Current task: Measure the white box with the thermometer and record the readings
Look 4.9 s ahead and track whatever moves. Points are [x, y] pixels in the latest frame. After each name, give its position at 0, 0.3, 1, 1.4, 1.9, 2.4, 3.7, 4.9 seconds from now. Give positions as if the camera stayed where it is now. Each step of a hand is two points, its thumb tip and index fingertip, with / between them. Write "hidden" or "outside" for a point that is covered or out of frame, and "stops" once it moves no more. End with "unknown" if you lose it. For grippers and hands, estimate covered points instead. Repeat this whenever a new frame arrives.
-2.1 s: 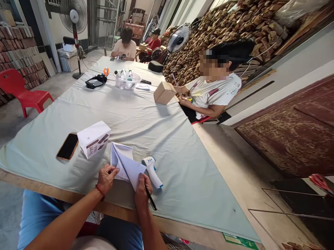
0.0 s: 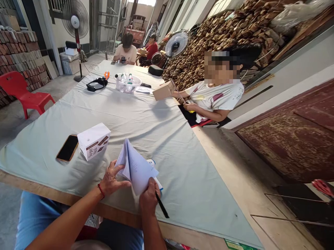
stack of white paper sheets: [134, 167] [138, 166] [142, 178] [137, 168] [115, 184] [113, 195] [115, 186] [109, 184]
black pen: [161, 204] [173, 200] [224, 221] [197, 209] [118, 223] [138, 177] [125, 168] [113, 174]
left hand: [130, 181]/[126, 166] [123, 171]/[122, 167] [105, 158]/[104, 157] [109, 171]/[107, 169] [97, 202]/[97, 194] [109, 169]/[115, 162] [108, 188]/[107, 171] [93, 150]/[83, 142]
right hand: [152, 178]/[146, 176] [160, 172]/[155, 171] [195, 179]/[189, 181] [174, 173]/[173, 174] [105, 207]/[105, 208] [131, 167]/[130, 166] [122, 160]/[123, 159] [109, 167]/[105, 162]

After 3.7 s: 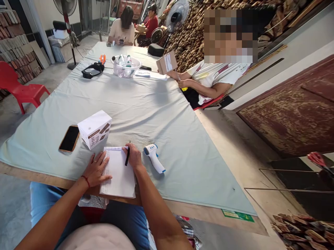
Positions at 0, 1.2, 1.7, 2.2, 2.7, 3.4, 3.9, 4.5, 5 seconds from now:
stack of white paper sheets: [119, 172] [112, 170] stops
black pen: [128, 155] [117, 162] [109, 163] [118, 155] [113, 154] stops
white Super Meal box: [95, 129] [93, 127] [87, 128] [94, 123] [101, 123] [100, 123] [100, 122] [102, 121] [103, 121]
white and blue infrared thermometer: [154, 158] [154, 158] [154, 158] [154, 158] [154, 158] [150, 150] [116, 131] [111, 136] [115, 136]
left hand: [112, 175]/[110, 159] [95, 140]/[83, 133] [91, 139]/[78, 132] [90, 130]/[86, 126] [95, 131]/[91, 125] [96, 132]/[92, 126] [97, 131]/[94, 126] stops
right hand: [124, 147]/[125, 147] [112, 155]/[107, 151] [105, 154]/[101, 150] [120, 146]/[115, 143] [122, 151]/[119, 147] [147, 153]/[152, 154] [115, 137]/[115, 142] [107, 141]/[107, 148] [109, 140]/[109, 146]

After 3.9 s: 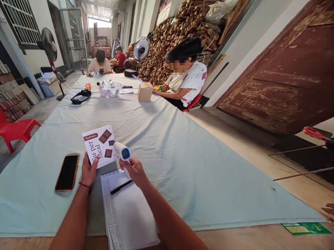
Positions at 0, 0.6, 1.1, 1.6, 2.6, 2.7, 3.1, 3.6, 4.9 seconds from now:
black pen: [121, 187] [121, 187] [121, 187] [121, 187] [121, 187] [121, 187] [124, 187] [128, 184] [125, 172]
white and blue infrared thermometer: [123, 154] [117, 161] [122, 159] [125, 157] [150, 157] [154, 161] [157, 168] stops
left hand: [98, 157]/[93, 151] [100, 156]/[95, 151] [100, 155]/[96, 150] [104, 159]/[95, 150] [97, 158]/[85, 147] [95, 158]/[86, 151] [110, 176]/[110, 173] [109, 174]/[111, 171] [109, 170]/[112, 170]
right hand: [121, 160]/[122, 166] [113, 167]/[114, 175] [114, 165]/[116, 172] [118, 163]/[120, 168] [147, 162]/[151, 155] [153, 164]/[156, 157] [132, 184]/[128, 185] [141, 185]/[136, 185] [119, 170]/[119, 172]

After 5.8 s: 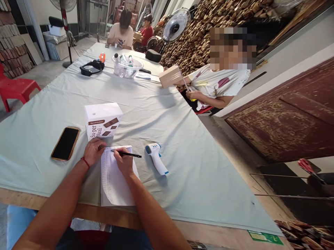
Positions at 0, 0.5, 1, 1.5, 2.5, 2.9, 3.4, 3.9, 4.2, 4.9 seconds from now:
left hand: [104, 147]/[107, 146] [103, 149]/[107, 148] [107, 152]/[109, 147] [108, 183]/[115, 147] [110, 182]/[114, 146] [109, 182]/[114, 147] [110, 184]/[114, 147] [110, 183]/[114, 147] [109, 183]/[114, 147] [109, 178]/[113, 146]

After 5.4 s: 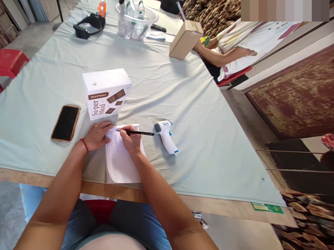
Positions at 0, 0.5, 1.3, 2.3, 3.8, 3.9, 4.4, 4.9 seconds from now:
left hand: [110, 141]/[114, 128] [107, 130]/[110, 129] stops

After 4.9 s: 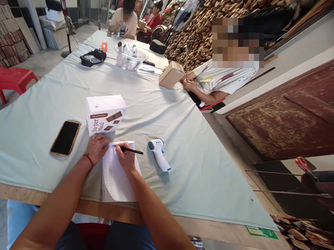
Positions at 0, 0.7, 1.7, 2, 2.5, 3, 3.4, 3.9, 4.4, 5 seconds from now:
black pen: [128, 149] [129, 149] [130, 149] [129, 149] [133, 150] [125, 161] [113, 166] stops
white and blue infrared thermometer: [159, 154] [159, 154] [159, 154] [159, 154] [159, 154] [159, 154] [156, 144] [139, 133] [128, 134] [127, 138]
left hand: [107, 145]/[109, 144] [106, 145]/[109, 144] [107, 145]/[109, 144] [107, 145]/[109, 144] [104, 139]/[104, 139] unknown
right hand: [118, 146]/[117, 148] [119, 147]/[118, 149] [119, 146]/[119, 148] [119, 146]/[119, 148] [121, 146]/[120, 148] [119, 154]/[110, 151] [146, 147]/[155, 141] [130, 138]/[126, 144] [117, 140]/[115, 147] [117, 142]/[116, 148]

